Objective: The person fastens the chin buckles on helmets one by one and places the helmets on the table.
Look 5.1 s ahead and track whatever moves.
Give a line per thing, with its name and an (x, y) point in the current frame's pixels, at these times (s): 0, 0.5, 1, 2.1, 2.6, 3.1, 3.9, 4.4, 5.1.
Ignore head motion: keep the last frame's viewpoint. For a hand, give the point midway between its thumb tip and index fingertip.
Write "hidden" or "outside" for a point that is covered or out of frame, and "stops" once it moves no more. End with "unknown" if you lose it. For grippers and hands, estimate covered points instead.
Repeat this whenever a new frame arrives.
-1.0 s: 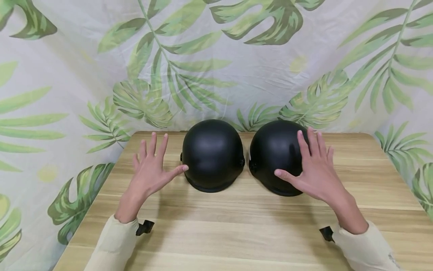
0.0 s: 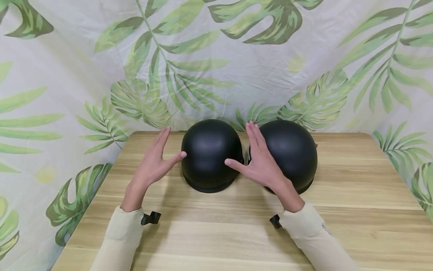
black helmet with chin strap: (212, 155) (212, 155) (212, 155) (210, 156) (204, 156) (198, 153) (195, 151) (194, 149) (194, 147)
left hand: (170, 140) (171, 137) (175, 138) (179, 145) (173, 140) (168, 136) (165, 135) (164, 134) (159, 130)
right hand: (229, 141) (225, 139) (224, 137) (222, 140) (216, 141) stops

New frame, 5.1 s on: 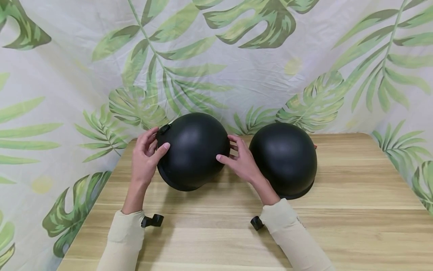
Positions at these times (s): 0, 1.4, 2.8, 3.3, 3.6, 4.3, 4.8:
black helmet with chin strap: (193, 151) (196, 152) (200, 152) (198, 150) (198, 151) (201, 158) (199, 160)
left hand: (157, 135) (177, 141) (165, 142) (158, 143) (160, 143) (162, 147) (157, 150)
right hand: (215, 145) (210, 147) (219, 140) (221, 143) (222, 145) (226, 154) (225, 155)

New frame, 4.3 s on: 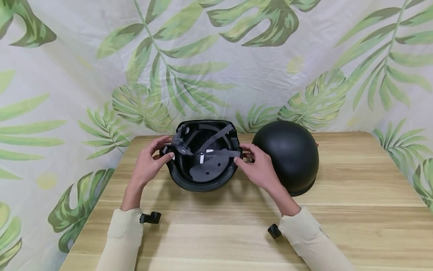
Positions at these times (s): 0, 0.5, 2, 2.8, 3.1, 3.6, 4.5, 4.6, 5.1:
left hand: (165, 145) (160, 148) (160, 147) (154, 148) (155, 148) (155, 148) (155, 150) stops
right hand: (229, 152) (227, 152) (173, 142) (164, 146) (165, 149) (170, 148) (184, 137) (187, 136) (193, 133)

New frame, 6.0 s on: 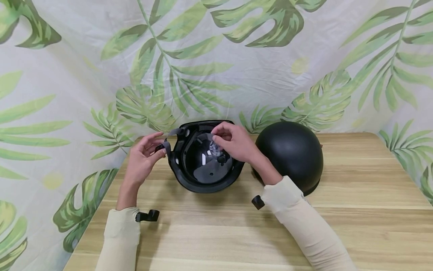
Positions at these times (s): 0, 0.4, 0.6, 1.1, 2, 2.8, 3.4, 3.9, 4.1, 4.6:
left hand: (159, 142) (172, 146) (177, 145) (188, 143) (189, 143) (188, 137) (188, 135) (196, 141) (199, 145) (200, 146)
right hand: (205, 137) (206, 139) (206, 141) (204, 143) (205, 143) (212, 137) (216, 141) (216, 141) (215, 143) (210, 144)

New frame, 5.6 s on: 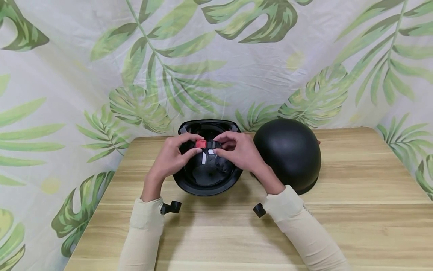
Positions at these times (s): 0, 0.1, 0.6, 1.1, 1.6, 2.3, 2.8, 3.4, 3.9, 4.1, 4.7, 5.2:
black helmet with chin strap: (208, 159) (208, 159) (208, 159) (209, 159) (209, 160) (208, 159) (205, 157) (204, 158) (204, 157) (202, 157) (199, 156) (199, 152)
left hand: (194, 145) (193, 145) (195, 148) (197, 149) (197, 152) (197, 151) (178, 146) (171, 148) (171, 148) (168, 148) (158, 151) (158, 147)
right hand: (207, 146) (207, 147) (206, 148) (206, 149) (206, 152) (206, 149) (221, 146) (225, 151) stops

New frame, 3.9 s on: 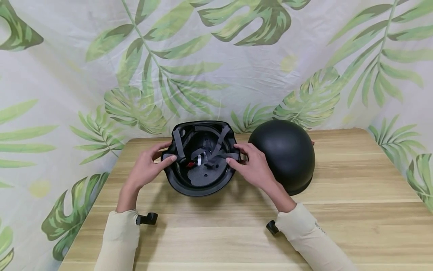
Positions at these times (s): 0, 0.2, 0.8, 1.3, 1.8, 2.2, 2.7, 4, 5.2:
black helmet with chin strap: (200, 158) (199, 158) (195, 157) (195, 153) (193, 152) (192, 153) (191, 152) stops
left hand: (167, 149) (164, 149) (154, 151) (154, 147) (153, 145) (153, 145) (155, 144) (161, 145) (160, 146)
right hand: (223, 152) (220, 152) (220, 150) (221, 151) (219, 155) (217, 158) (215, 159) (211, 165) (190, 140)

